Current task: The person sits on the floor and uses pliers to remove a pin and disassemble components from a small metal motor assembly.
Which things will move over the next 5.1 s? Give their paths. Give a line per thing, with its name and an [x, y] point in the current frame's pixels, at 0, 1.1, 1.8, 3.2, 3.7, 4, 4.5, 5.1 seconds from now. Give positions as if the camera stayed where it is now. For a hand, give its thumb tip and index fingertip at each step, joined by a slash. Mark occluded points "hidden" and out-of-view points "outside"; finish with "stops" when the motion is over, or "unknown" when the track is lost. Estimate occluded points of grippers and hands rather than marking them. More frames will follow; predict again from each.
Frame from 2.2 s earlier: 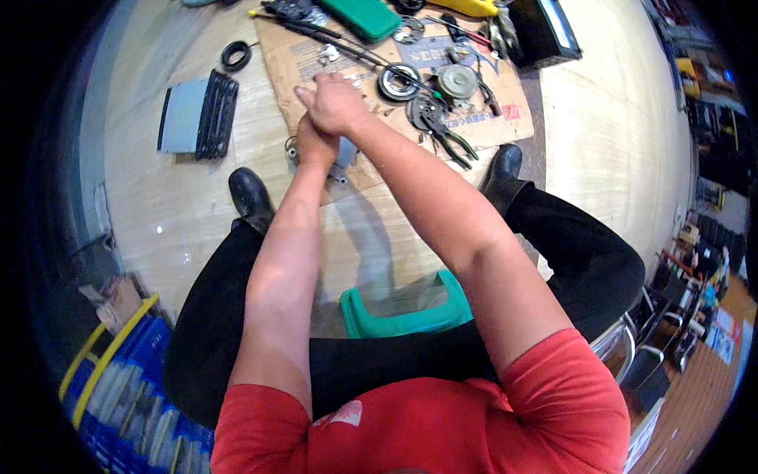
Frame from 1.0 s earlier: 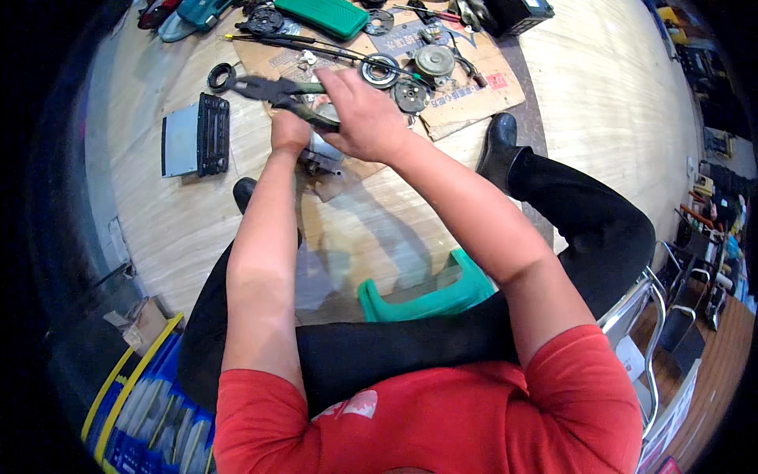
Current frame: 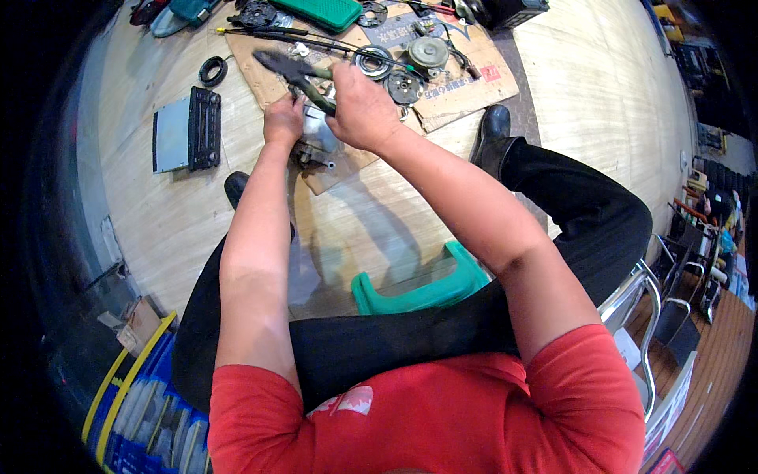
green-handled pliers: [298, 75] [300, 68] [302, 87] [290, 89] [414, 110] [423, 113] stops
silver metal motor assembly: [317, 136] [317, 136] [317, 136] [317, 136] [323, 121] [346, 116] [357, 116] [355, 113]
small green-handled screwdriver: [293, 94] [297, 94] [296, 102] hidden hidden [350, 114] [365, 135] hidden
left hand: [303, 96]/[297, 99] [305, 98]/[299, 102] [302, 98]/[297, 103] [301, 102]/[297, 109] [331, 133]/[298, 106] [344, 138]/[315, 111] [356, 149]/[314, 115] [359, 150]/[316, 117]
right hand: [338, 110]/[340, 82] [336, 110]/[340, 79] [338, 100]/[337, 80] [340, 108]/[338, 86] [426, 138]/[435, 121] [404, 94]/[408, 93] [370, 142]/[373, 140] [373, 138]/[375, 139]

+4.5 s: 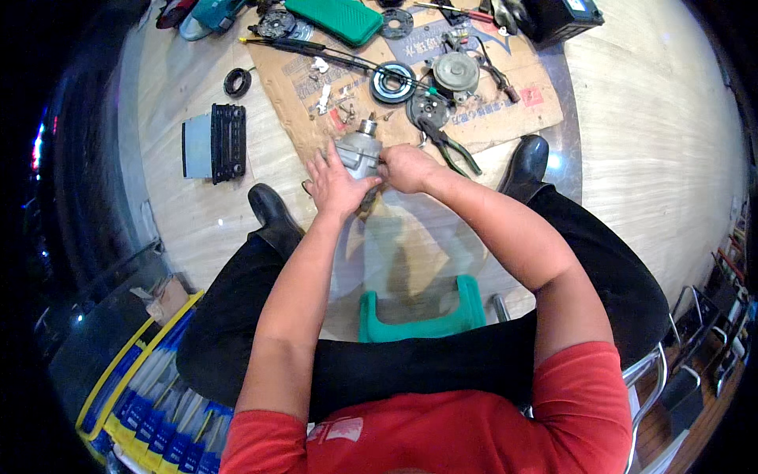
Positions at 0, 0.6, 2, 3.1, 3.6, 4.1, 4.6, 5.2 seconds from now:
silver metal motor assembly: [358, 156] [355, 152] [354, 155] [356, 166] [345, 174] [339, 175] [338, 164] [365, 167]
small green-handled screwdriver: [381, 161] hidden [388, 153] [408, 159] [393, 150] [386, 146] [376, 143] [365, 140]
left hand: [369, 177]/[326, 141] [371, 179]/[328, 144] [380, 180]/[329, 147] [365, 189]/[335, 150] [371, 185]/[342, 147] [370, 185]/[341, 147] [362, 151]/[342, 132] [357, 147]/[357, 135]
right hand: [380, 174]/[387, 170] [383, 171]/[386, 171] [386, 160]/[391, 158] [409, 159]/[409, 143] [387, 160]/[386, 151] [383, 156]/[380, 149] [358, 135]/[368, 131] [434, 134]/[450, 128]

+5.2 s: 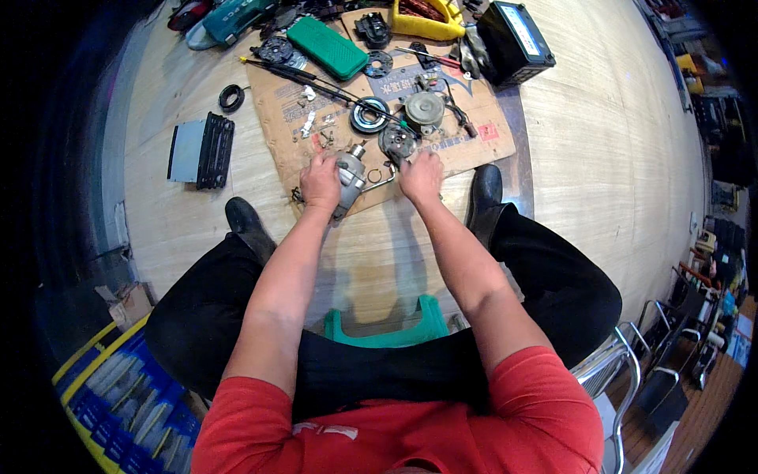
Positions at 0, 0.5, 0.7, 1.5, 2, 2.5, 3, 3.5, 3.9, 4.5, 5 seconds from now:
green-handled pliers: hidden [405, 171] [405, 170] [377, 171] [366, 166] [365, 163] [361, 160] [363, 158] [368, 163] [353, 159] [356, 160]
right hand: [403, 162]/[417, 158] [411, 201]/[427, 191] [395, 196]/[409, 202] [375, 209]/[394, 188] [374, 203]/[392, 181] [374, 202]/[392, 178] [373, 202]/[390, 179] [375, 197]/[391, 174] [373, 198]/[389, 175] [371, 199]/[387, 171] [371, 201]/[385, 177]

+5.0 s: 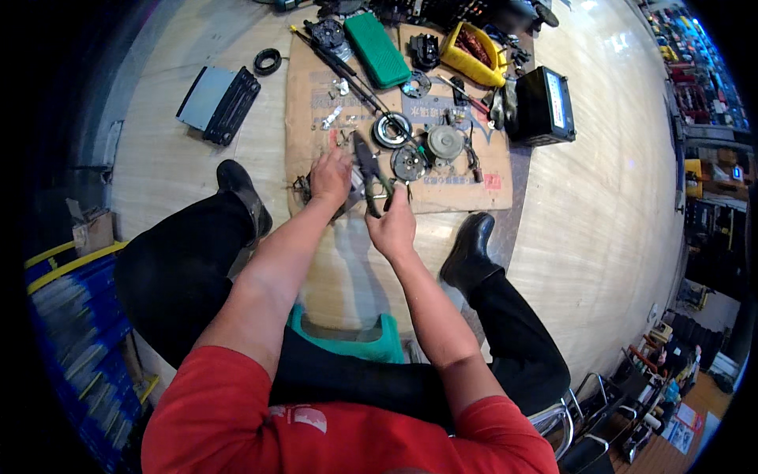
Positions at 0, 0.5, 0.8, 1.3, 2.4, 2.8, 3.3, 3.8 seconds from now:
green-handled pliers: [370, 168] [380, 169] [388, 176] [419, 178] stops
left hand: [347, 165]/[347, 161] [348, 166]/[348, 162] [348, 165]/[348, 161] [345, 174]/[338, 152] [360, 219]/[348, 173] stops
right hand: [371, 211]/[392, 193] [372, 208]/[395, 192] [374, 210]/[395, 191] [409, 212]/[428, 208] [373, 210]/[374, 206] [370, 214]/[370, 210] [372, 207]/[369, 203] [379, 210]/[373, 205]

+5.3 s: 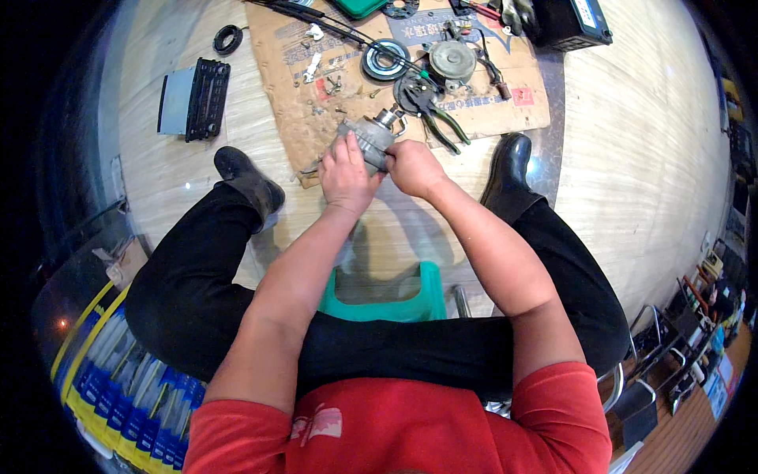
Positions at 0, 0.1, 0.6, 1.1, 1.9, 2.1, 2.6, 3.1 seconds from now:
small green-handled screwdriver: hidden hidden hidden [389, 150] [392, 132] [389, 138] [395, 141] hidden
left hand: [378, 174]/[349, 131] [378, 173]/[349, 132] [380, 170]/[353, 131] [376, 173]/[350, 131] [369, 166]/[336, 120] [375, 170]/[345, 127] stops
right hand: [388, 163]/[390, 164] [388, 163]/[389, 161] [386, 165]/[383, 158] [391, 163]/[384, 152] [388, 140]/[387, 135] [383, 145]/[385, 140] [387, 148]/[392, 146] [382, 149]/[389, 149]

